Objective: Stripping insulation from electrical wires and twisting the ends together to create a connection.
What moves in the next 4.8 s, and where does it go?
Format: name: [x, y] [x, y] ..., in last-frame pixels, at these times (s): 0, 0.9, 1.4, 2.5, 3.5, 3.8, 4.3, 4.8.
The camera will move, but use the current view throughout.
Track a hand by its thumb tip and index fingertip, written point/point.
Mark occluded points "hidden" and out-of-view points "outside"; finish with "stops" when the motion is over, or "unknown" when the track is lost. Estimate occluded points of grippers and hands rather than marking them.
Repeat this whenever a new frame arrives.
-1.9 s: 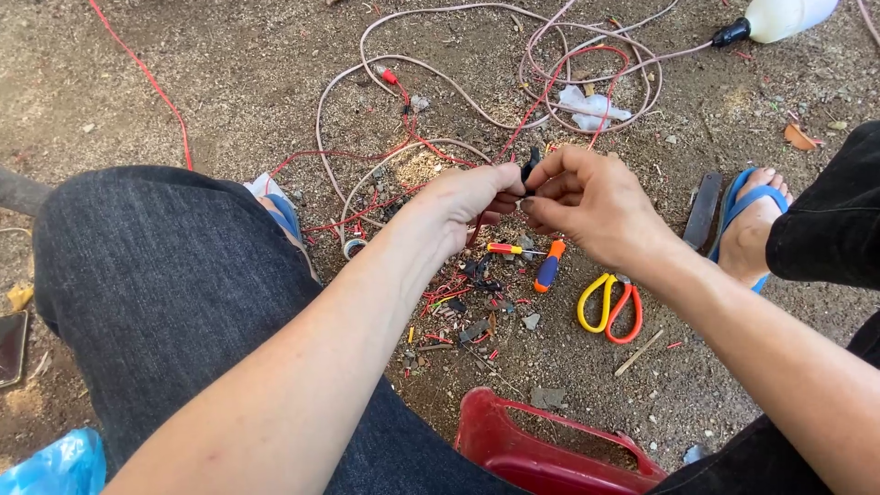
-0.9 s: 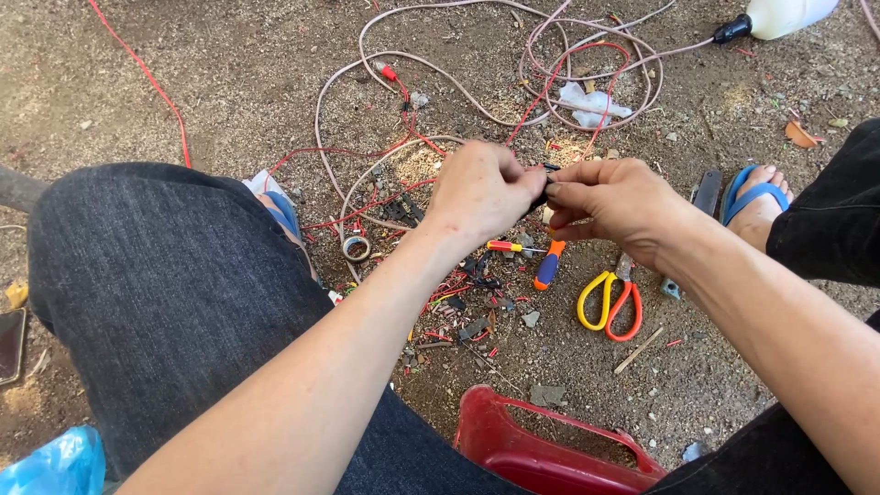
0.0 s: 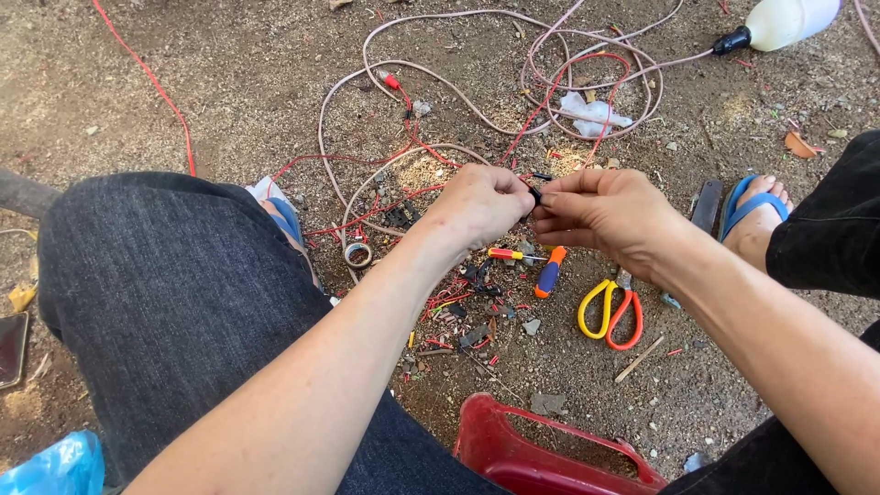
piece of black electrical tape: [535, 197] [533, 207] [530, 231] [533, 224] [525, 183] [535, 173] [546, 169] [547, 170]
left hand: [524, 201]/[533, 201] [526, 209]/[531, 209] [533, 213]/[532, 229] [532, 211]/[530, 235] [516, 191]/[523, 209] [522, 186]/[534, 204] [535, 175]/[530, 193] [532, 183]/[523, 186]
right hand: [542, 204]/[539, 200] [542, 206]/[530, 204] [534, 230]/[534, 229] [545, 218]/[536, 219] [535, 203]/[529, 194] [543, 186]/[540, 183] stops

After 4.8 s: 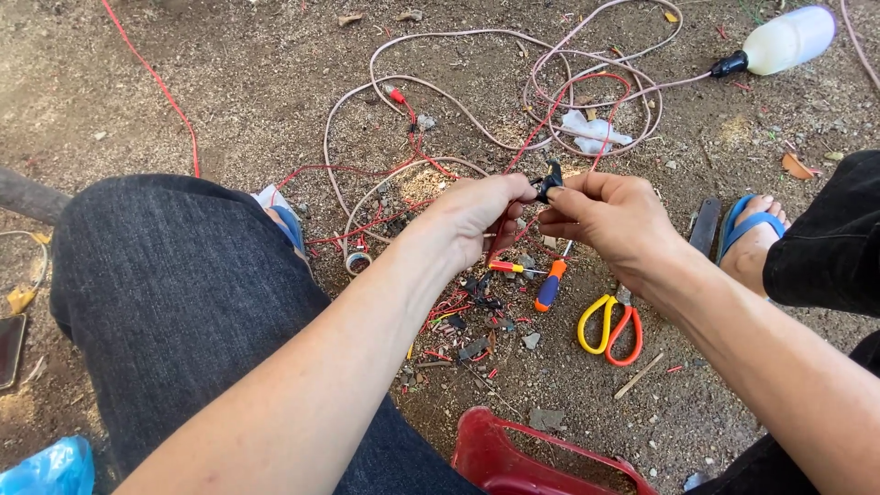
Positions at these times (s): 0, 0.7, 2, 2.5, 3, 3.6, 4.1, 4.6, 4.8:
piece of black electrical tape: [549, 184] [532, 194] [534, 246] [541, 228] [543, 221] [546, 212] [530, 221] [529, 211] [527, 214]
left hand: [534, 196]/[525, 199] [526, 203]/[520, 212] [542, 216]/[544, 218] [540, 238]/[538, 228] [530, 223]/[540, 218] [532, 222]/[547, 217] [533, 210]/[527, 208] [524, 207]/[518, 201] [525, 210]/[523, 207]
right hand: [548, 195]/[541, 199] [544, 217]/[561, 175] [530, 245]/[526, 257] [541, 226]/[539, 236] [544, 225]/[541, 234] [545, 224]/[544, 229] [541, 223]/[541, 219] stops

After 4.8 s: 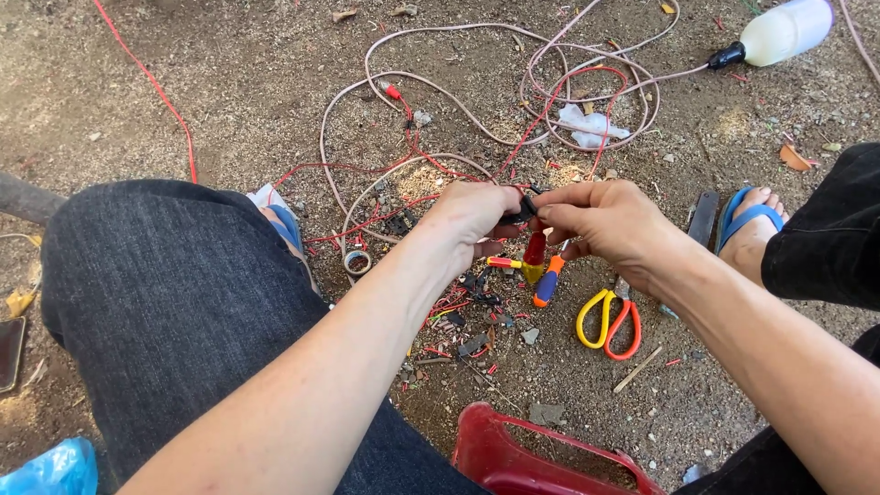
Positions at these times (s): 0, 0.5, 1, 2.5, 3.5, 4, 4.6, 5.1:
red socket with small yellow bulb: [533, 257] [557, 256] [548, 255] stops
left hand: [522, 206]/[519, 203] [529, 215]/[525, 206] [523, 208]/[524, 210] [531, 212]/[529, 220] [525, 213]/[524, 212] [531, 210]/[524, 212] [523, 214]/[516, 224] [517, 203]/[513, 220]

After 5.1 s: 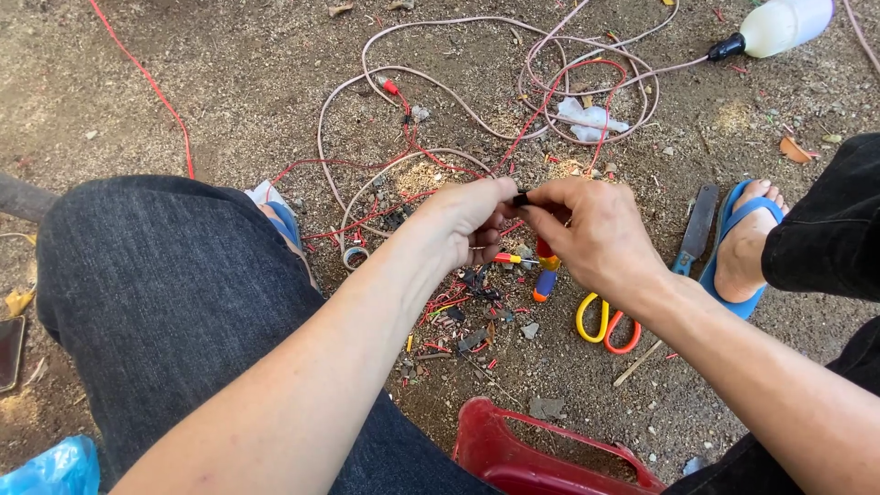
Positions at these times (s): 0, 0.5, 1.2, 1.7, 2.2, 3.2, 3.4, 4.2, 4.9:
piece of black electrical tape: [520, 199] [535, 174] [549, 165] [549, 169] [541, 172] stops
red socket with small yellow bulb: [547, 252] [544, 239] [551, 220] [532, 242] [537, 236] [535, 242] [534, 242] [533, 242] [540, 233]
left hand: [515, 197]/[512, 214] [520, 187]/[522, 192] [546, 177]/[538, 180] [538, 181]/[528, 179] [543, 182]/[542, 184] [550, 176]/[549, 176] [552, 177]/[546, 177] [544, 164]/[540, 171] [535, 176]/[529, 174]
right hand: [531, 209]/[520, 202] [538, 188]/[538, 184] [538, 182]/[545, 181] [538, 183]/[545, 183] [544, 169]/[551, 179] [554, 166]/[553, 179] [554, 166]/[555, 178] [552, 163]/[550, 172] [563, 168]/[576, 162]

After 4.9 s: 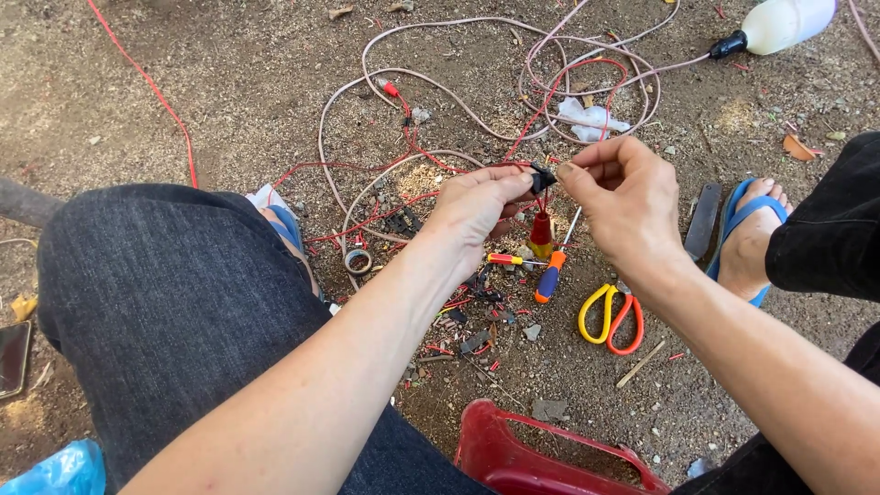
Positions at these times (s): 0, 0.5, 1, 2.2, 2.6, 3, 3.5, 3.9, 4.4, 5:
red socket with small yellow bulb: [540, 235] [542, 233] [542, 237] [524, 249] [548, 239] [543, 242] [533, 251] [523, 247] [533, 241] [532, 240]
left hand: [535, 178]/[529, 176] [541, 176]/[529, 173] [532, 175]/[522, 174] [530, 196]/[529, 202] [533, 196]/[530, 203] [517, 181]/[531, 195] [511, 168]/[536, 188] [531, 196]/[521, 192] [533, 181]/[523, 188] [540, 181]/[529, 187]
right hand: [563, 170]/[575, 163] [540, 191]/[540, 183] [530, 203]/[528, 196] [537, 197]/[536, 191] [541, 203]/[542, 189] [538, 205]/[541, 190] [534, 204]/[534, 198] [535, 195]/[538, 191] [534, 194]/[536, 192] [535, 191]/[543, 196]

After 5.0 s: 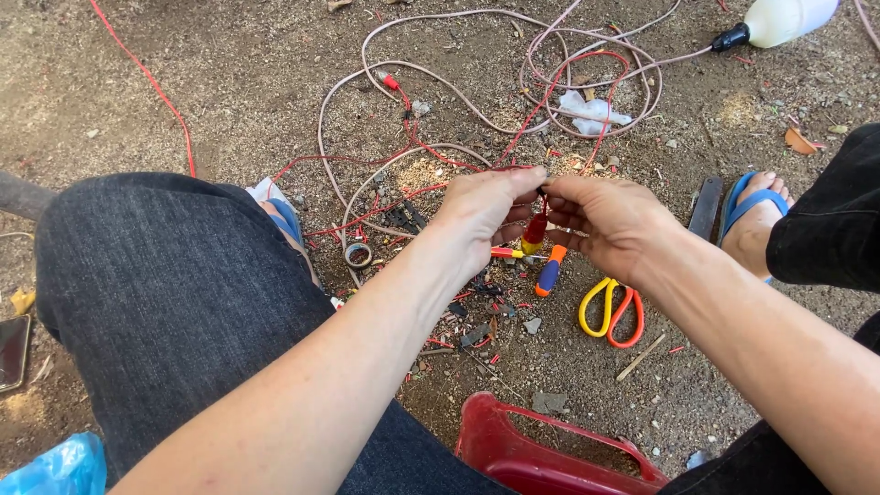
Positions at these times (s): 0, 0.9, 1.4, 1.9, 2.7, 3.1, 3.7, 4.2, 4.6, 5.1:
piece of black electrical tape: [542, 187] [531, 177] [530, 185] [533, 186] [531, 189] [521, 179] [525, 183] [523, 182] [527, 172] [525, 173]
left hand: [541, 175]/[530, 181] [535, 176]/[526, 183] [527, 173]/[519, 177] [534, 177]/[526, 178] [530, 180]/[525, 179] [513, 174]/[497, 171] [527, 168]/[526, 178] stops
right hand: [536, 185]/[544, 190] [534, 189]/[535, 182] [534, 202]/[530, 196] [545, 199]/[535, 197] [536, 204]/[534, 200] [534, 204]/[532, 197] [539, 206]/[534, 201] [529, 207]/[525, 202] [533, 197]/[532, 192] [530, 199]/[528, 194]

